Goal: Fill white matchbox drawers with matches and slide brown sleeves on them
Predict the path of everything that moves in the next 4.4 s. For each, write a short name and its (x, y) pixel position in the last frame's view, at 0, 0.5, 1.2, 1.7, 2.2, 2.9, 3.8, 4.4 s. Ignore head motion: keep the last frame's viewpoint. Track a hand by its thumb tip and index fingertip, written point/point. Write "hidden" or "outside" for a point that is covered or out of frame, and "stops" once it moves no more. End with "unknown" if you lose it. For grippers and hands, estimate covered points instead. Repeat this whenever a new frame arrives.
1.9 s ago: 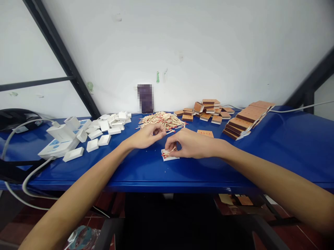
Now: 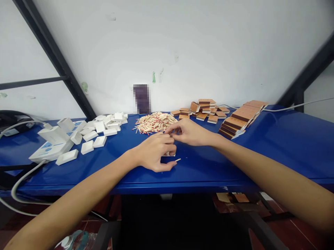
white matchbox drawer: (169, 153) (169, 153) (169, 153) (169, 153) (170, 154) (169, 153) (170, 151) (166, 136)
red-tipped match: (176, 161) (175, 161) (176, 143) hidden hidden hidden hidden hidden
left hand: (175, 162)/(170, 157) (178, 163)/(177, 159) (172, 143)/(171, 145) (167, 134)/(163, 138) (167, 135)/(163, 139) (164, 132)/(160, 137) (170, 150)/(165, 150) (153, 122)/(154, 127)
right hand: (173, 135)/(165, 138) (173, 135)/(170, 138) (172, 140)/(172, 142) (174, 151)/(173, 153) (174, 151)/(172, 153) (171, 150)/(172, 152) (171, 152)/(171, 145) (169, 142)/(163, 132)

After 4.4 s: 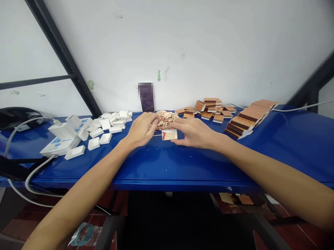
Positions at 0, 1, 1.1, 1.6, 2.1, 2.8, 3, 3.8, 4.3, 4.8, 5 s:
white matchbox drawer: (170, 135) (169, 141) (170, 142) (172, 143) (168, 145) (170, 148) stops
left hand: (157, 121)/(158, 125) (173, 147)/(164, 143) (174, 152)/(165, 145) (169, 146)/(169, 147) (175, 145)/(172, 148) (153, 128)/(153, 131) (153, 133)/(155, 131) (159, 133)/(163, 131) (160, 132)/(166, 130) (161, 132)/(168, 131) (160, 131)/(167, 133)
right hand: (173, 140)/(167, 130) (171, 147)/(168, 138) (170, 149)/(169, 141) (173, 148)/(172, 144) (171, 151)/(165, 138) (176, 133)/(172, 130) (179, 130)/(174, 127) (175, 133)/(171, 134) (175, 134)/(164, 134) (174, 133)/(168, 137) (171, 135)/(168, 138)

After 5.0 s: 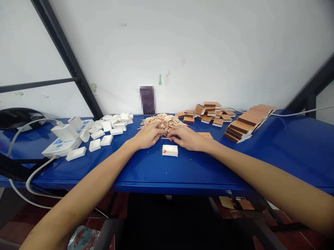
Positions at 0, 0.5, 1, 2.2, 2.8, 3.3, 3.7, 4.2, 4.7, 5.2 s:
left hand: (161, 134)/(167, 135) (162, 136)/(166, 138) (163, 140)/(165, 136) (164, 138)/(167, 142) (160, 138)/(170, 143) (159, 138)/(166, 143) (160, 138)/(166, 142) (160, 140)/(169, 141) (160, 138)/(166, 140) (160, 141)/(164, 142)
right hand: (172, 137)/(169, 141) (173, 136)/(166, 137) (173, 136)/(165, 135) (171, 138)/(171, 140) (175, 134)/(177, 137) (176, 133)/(171, 133) (180, 136)/(175, 139) (177, 142)/(177, 143) (173, 137)/(172, 139) (173, 142)/(173, 144)

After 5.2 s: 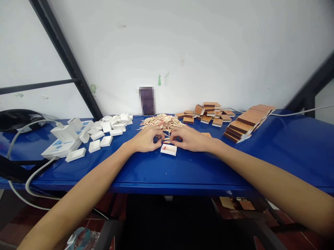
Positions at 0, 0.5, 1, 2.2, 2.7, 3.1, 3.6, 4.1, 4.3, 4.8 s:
left hand: (160, 141)/(163, 142) (164, 147)/(165, 144) (161, 143)/(163, 143) (160, 140)/(164, 141) (157, 140)/(161, 140) (157, 140)/(160, 140) (158, 140)/(161, 140) stops
right hand: (172, 142)/(173, 144) (173, 142)/(172, 144) (172, 145)/(171, 146) (174, 137)/(172, 140) (173, 140)/(173, 142) (174, 140)/(171, 142) (172, 138)/(171, 141) (176, 136)/(168, 138) (177, 137)/(169, 140) (175, 137)/(171, 140)

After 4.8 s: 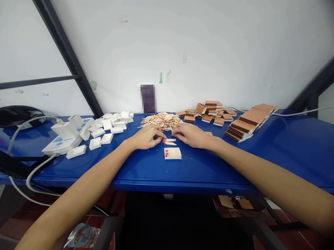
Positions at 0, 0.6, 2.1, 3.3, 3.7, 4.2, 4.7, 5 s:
left hand: (161, 138)/(167, 141) (162, 137)/(165, 138) (163, 135)/(163, 138) (162, 136)/(163, 139) (163, 135)/(164, 137) (168, 140)/(168, 140) stops
right hand: (176, 135)/(172, 138) (174, 132)/(173, 133) (168, 141)/(170, 137) (171, 138)/(173, 135) (171, 135)/(172, 135) (168, 143)/(168, 142) (168, 139)/(170, 141) (169, 139)/(171, 141)

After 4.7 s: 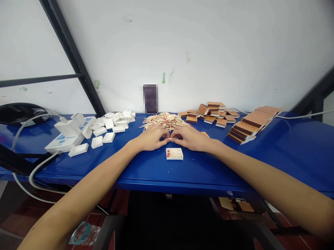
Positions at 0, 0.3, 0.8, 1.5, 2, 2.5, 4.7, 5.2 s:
white matchbox drawer: (174, 153) (174, 153) (174, 153) (174, 153) (174, 153) (174, 153) hidden (171, 144)
small bunch of red-tipped matches: (171, 140) (170, 139) (171, 138) (171, 138) (172, 139) (172, 147) hidden (171, 143)
left hand: (170, 140)/(166, 141) (169, 140)/(166, 142) (170, 139)/(166, 140) (171, 141)/(166, 141) (171, 140)/(166, 140) (174, 151)/(167, 152) (186, 146)/(186, 153) (156, 123)/(154, 129)
right hand: (170, 139)/(172, 141) (171, 139)/(173, 141) (170, 139)/(174, 142) (171, 139)/(174, 142) (171, 141)/(175, 142) (173, 151)/(178, 152) (174, 147)/(171, 143) (172, 148)/(170, 145)

